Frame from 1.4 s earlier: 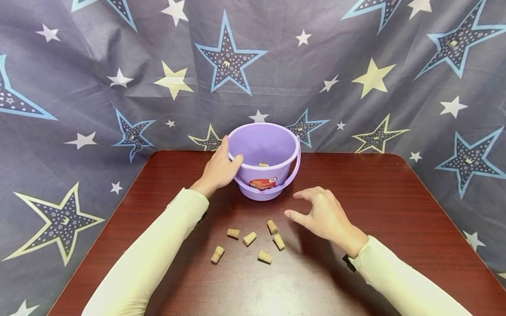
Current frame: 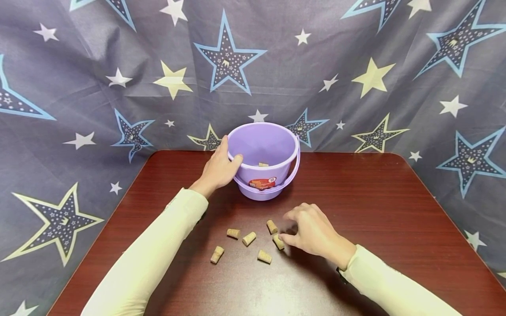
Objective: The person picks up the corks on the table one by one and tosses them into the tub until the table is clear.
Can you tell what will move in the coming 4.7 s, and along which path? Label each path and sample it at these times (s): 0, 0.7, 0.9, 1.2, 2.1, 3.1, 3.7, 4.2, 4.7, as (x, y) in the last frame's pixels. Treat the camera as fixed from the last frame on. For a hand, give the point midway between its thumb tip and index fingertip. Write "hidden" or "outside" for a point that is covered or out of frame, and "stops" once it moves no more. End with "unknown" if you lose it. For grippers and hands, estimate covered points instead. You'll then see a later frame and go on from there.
tan cork: (278, 242) (278, 242) (278, 242) (278, 241) (279, 234) (282, 203) (280, 187) (278, 175) (277, 163)
right hand: (276, 227) (273, 242) (272, 241) (271, 242) (275, 236) (277, 207) (275, 192) (273, 180) (271, 167)

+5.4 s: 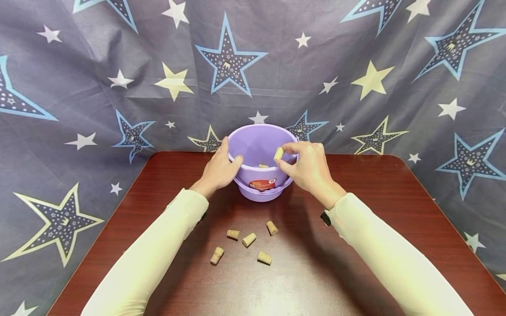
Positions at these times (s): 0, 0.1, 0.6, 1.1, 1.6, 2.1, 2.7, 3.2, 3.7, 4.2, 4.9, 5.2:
right hand: (273, 155) (272, 155) (271, 156) (273, 153) (275, 156) (277, 162) (277, 173) (276, 182) (273, 191) (271, 197) (268, 206) (266, 210)

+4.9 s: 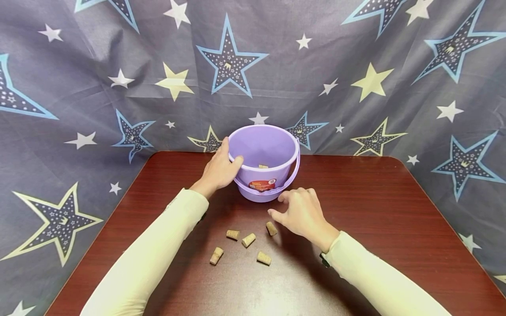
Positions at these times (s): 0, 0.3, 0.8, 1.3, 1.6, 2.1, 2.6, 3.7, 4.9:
tan cork: (271, 228) (271, 228) (271, 228) (271, 228) (271, 228) (270, 227) (270, 227) (272, 213) (275, 193)
right hand: (268, 206) (266, 210) (265, 216) (267, 225) (267, 230) (267, 230) (266, 229) (267, 215) (269, 194)

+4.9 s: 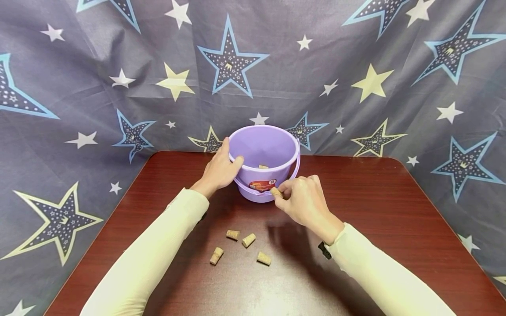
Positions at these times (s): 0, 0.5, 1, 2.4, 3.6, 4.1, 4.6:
tan cork: (276, 193) (276, 184) (278, 174) (278, 156) (272, 157) hidden hidden
right hand: (269, 194) (268, 185) (269, 174) (270, 155) (266, 155) (273, 150) (280, 142)

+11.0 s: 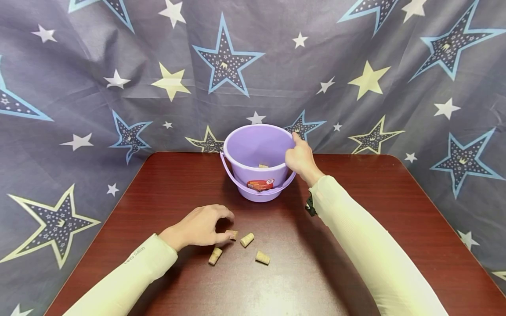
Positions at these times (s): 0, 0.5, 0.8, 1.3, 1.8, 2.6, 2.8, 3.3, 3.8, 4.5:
tan cork: (232, 234) (232, 234) (232, 234) (231, 234) (232, 231) (236, 216) (237, 211) (239, 200) (241, 187) (246, 171)
left hand: (228, 227) (227, 230) (227, 231) (225, 235) (225, 232) (231, 218) (230, 213) (232, 203) (235, 190) (240, 173)

